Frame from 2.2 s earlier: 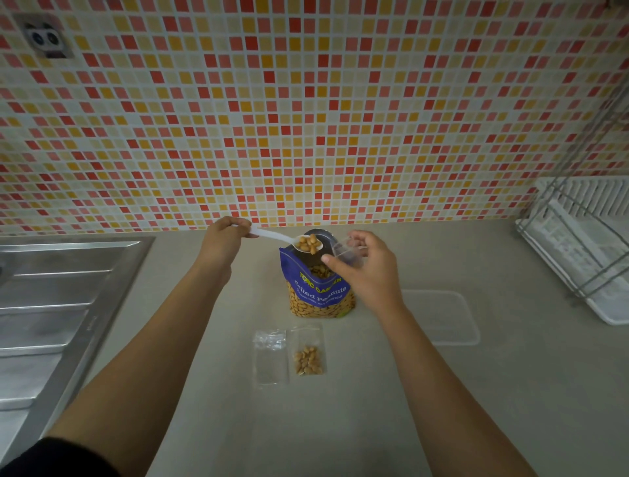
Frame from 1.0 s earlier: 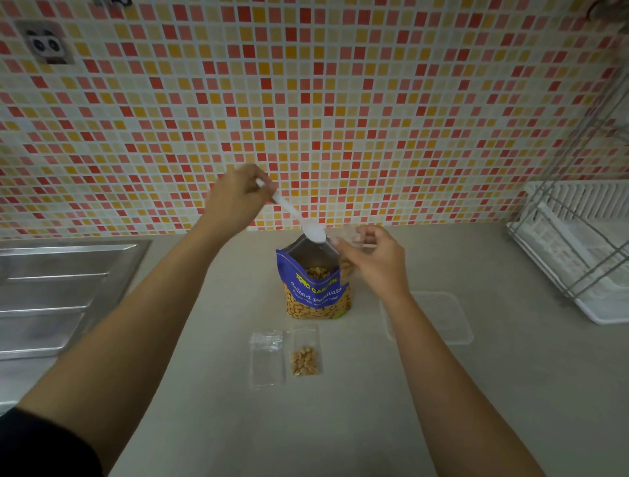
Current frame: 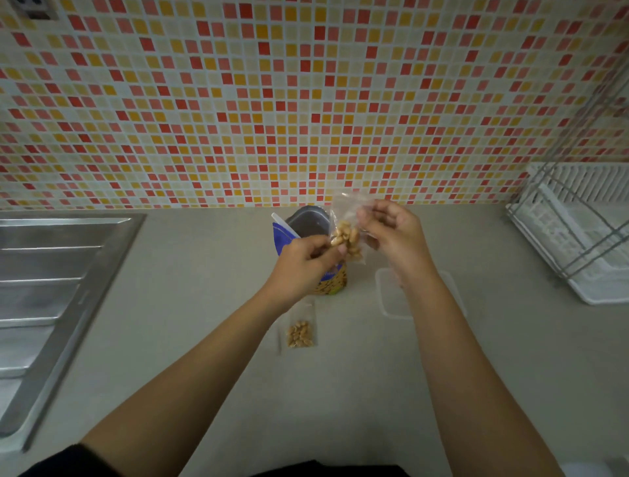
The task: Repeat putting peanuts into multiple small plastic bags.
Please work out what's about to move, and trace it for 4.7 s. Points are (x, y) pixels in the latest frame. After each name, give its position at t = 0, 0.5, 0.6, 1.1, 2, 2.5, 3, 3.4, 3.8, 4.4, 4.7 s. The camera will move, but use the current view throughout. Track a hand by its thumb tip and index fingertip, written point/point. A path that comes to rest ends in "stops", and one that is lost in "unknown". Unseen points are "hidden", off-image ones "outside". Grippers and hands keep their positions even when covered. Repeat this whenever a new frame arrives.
small clear zip bag: (348, 230) (324, 311) (321, 312) (316, 313) (316, 323) stops
small clear zip bag: (262, 328) (262, 328) (262, 328) (262, 328) (265, 327) (289, 314) (299, 317) (301, 317) (301, 317) (308, 315) (306, 318)
left hand: (343, 251)/(340, 264) (318, 334)/(320, 337) (316, 336)/(318, 341) (306, 326)/(297, 331) (260, 322)/(259, 311) (273, 301)/(271, 303) (279, 305)/(286, 309) (281, 309)/(288, 309) (286, 320)/(288, 307) (291, 312)/(297, 304) (283, 305)/(287, 307)
right hand: (359, 215)/(361, 209) (337, 295)/(338, 296) (333, 299)/(335, 300) (339, 304)/(342, 304) (347, 348)/(352, 332) (308, 310)/(314, 300) (305, 316)/(321, 289) (308, 316)/(322, 289) (309, 315)/(322, 289) (311, 311)/(321, 289) (311, 313)/(326, 285)

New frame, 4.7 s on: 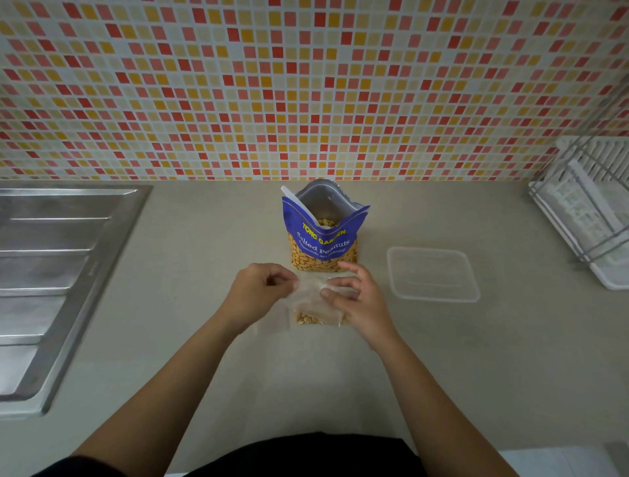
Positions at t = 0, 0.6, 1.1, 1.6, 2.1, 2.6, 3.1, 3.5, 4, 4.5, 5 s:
white plastic spoon: (297, 202) (297, 202) (297, 202) (297, 202) (305, 211) (317, 208) (314, 210) (323, 207) (311, 203) (291, 191) (305, 169)
small clear zip bag: (316, 296) (314, 279) (313, 280) (321, 271) (347, 231) (351, 222) (353, 225) (353, 225) (364, 220) (358, 215) (349, 210)
left hand: (292, 282)/(296, 284) (285, 275)/(288, 274) (296, 276)/(296, 274) (297, 244)/(294, 255) (307, 182)/(298, 181) (324, 190)/(319, 192) (316, 186)/(308, 182) (312, 181)/(314, 192) (282, 173)/(292, 187) (254, 163)/(261, 173) (270, 132)/(279, 144)
right hand: (320, 291)/(337, 263) (343, 271)/(354, 252) (296, 301)/(309, 253) (305, 285)/(316, 256) (336, 236)/(348, 217) (339, 219)/(353, 201) (342, 224)/(354, 207) (342, 225)/(354, 208) (346, 220)/(367, 201) (334, 219)/(360, 196) (326, 208)/(351, 191)

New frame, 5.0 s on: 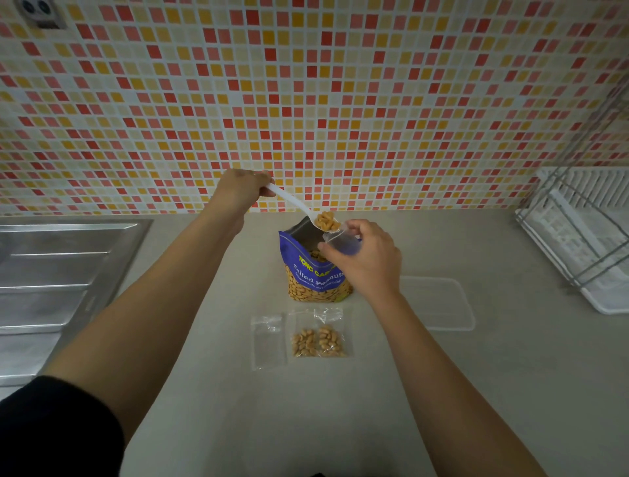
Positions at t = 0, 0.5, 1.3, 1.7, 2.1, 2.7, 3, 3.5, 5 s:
white plastic spoon: (300, 205) (303, 161) (317, 240) (310, 236) (291, 230) (300, 206) (333, 197) (298, 235) (287, 230)
small clear zip bag: (343, 244) (347, 240) (369, 250) (374, 244) (366, 246) (342, 242) (344, 241) (358, 242) (305, 381)
left hand: (267, 173)/(275, 183) (285, 106)/(289, 116) (299, 216)/(305, 228) (280, 208)/(285, 217) (253, 208)/(260, 214) (268, 170)/(277, 180) (333, 147)/(328, 166) (301, 215)/(293, 217) (293, 381)/(284, 387)
right hand: (320, 242)/(344, 225) (328, 233)/(349, 220) (357, 235)/(372, 229) (360, 231)/(378, 222) (343, 243)/(365, 225) (320, 241)/(344, 224) (319, 238)/(342, 222) (343, 224)/(367, 214) (315, 351)/(321, 344)

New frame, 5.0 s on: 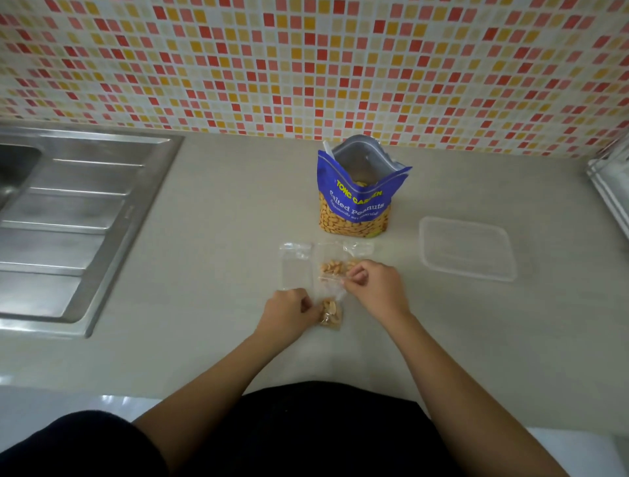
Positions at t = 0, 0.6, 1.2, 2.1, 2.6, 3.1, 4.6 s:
small clear zip bag: (296, 266) (299, 264) (299, 222) (343, 237) (344, 236) (348, 239) (355, 242)
left hand: (319, 304)/(309, 309) (293, 257)/(291, 241) (301, 219)/(302, 221) (319, 227)/(328, 229) (327, 230)/(331, 232) (334, 235)/(326, 235) (336, 236)/(340, 234)
right hand: (342, 280)/(349, 275) (388, 290)/(398, 271) (371, 259)/(372, 253) (356, 244)/(379, 222) (359, 244)/(381, 222) (361, 247)/(377, 223) (376, 240)/(382, 229)

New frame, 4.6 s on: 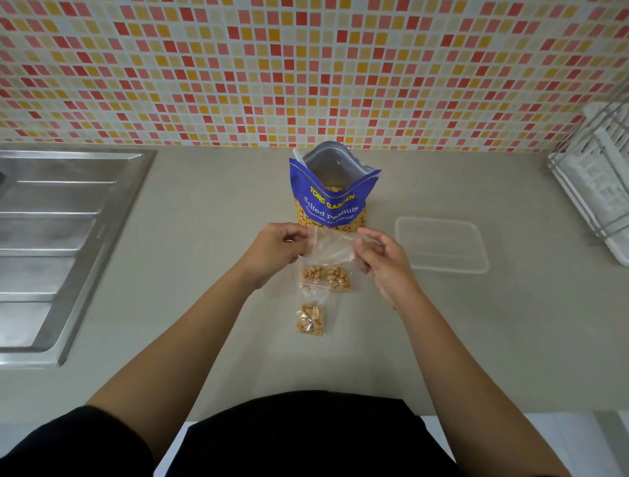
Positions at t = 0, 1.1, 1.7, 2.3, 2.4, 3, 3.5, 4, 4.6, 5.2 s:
white plastic spoon: (299, 157) (299, 157) (299, 157) (322, 176) (318, 168) (330, 171) (312, 166) (308, 125) (315, 139) (331, 187)
small clear zip bag: (331, 246) (333, 246) (356, 220) (366, 190) (364, 191) (368, 192) (375, 184) (355, 164) (375, 166) (374, 175)
left hand: (312, 242)/(316, 239) (320, 242)/(310, 222) (304, 149)/(290, 147) (327, 154)/(316, 153) (317, 140)/(306, 140) (309, 143)/(318, 155) (272, 139)/(283, 147) (269, 83)/(280, 94) (296, 88)/(298, 99) (317, 157)/(317, 165)
right hand: (352, 242)/(358, 232) (312, 269)/(324, 221) (338, 229)/(354, 200) (351, 190)/(367, 167) (351, 191)/(366, 167) (354, 191)/(367, 170) (350, 186)/(374, 157) (329, 165)/(354, 139) (354, 154)/(374, 137) (358, 166)/(373, 151)

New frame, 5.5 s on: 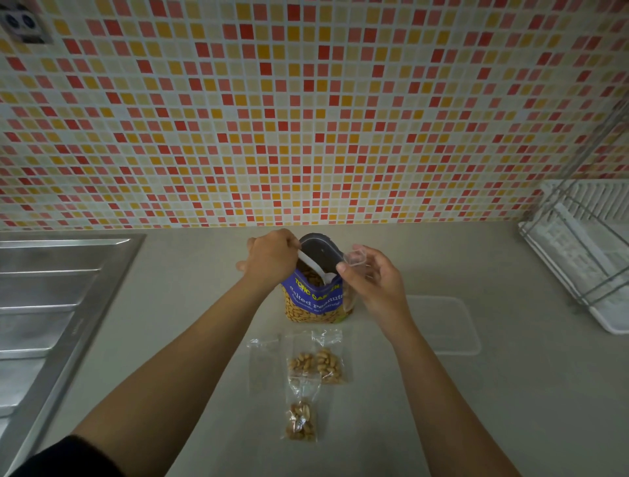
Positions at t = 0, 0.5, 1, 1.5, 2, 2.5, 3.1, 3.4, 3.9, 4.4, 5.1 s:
white plastic spoon: (313, 266) (286, 250) (307, 218) (303, 268) (298, 266) stops
small clear zip bag: (354, 272) (354, 264) (334, 255) (351, 262) (353, 250) (352, 326) (335, 407) (335, 414) stops
small clear zip bag: (263, 365) (263, 365) (263, 365) (263, 365) (263, 365) (263, 365) (263, 365) (263, 365) (273, 350) (318, 373) (319, 364)
left hand: (289, 238)/(298, 248) (249, 225)/(260, 232) (297, 178)/(296, 185) (290, 245)/(286, 248) (339, 278)/(332, 266) (334, 346)/(344, 362) (335, 414)/(317, 419) (282, 353)/(279, 346) (263, 344)/(269, 337) (306, 346)/(302, 342) (292, 351)/(303, 343)
right hand: (339, 266)/(351, 249) (330, 267)/(354, 239) (310, 257)/(335, 231) (342, 238)/(359, 232) (347, 222)/(364, 217) (368, 297)/(368, 303) (337, 375)/(349, 367) (362, 370)/(361, 357) (364, 386)/(359, 367) (331, 356)/(342, 336) (336, 354)/(354, 325)

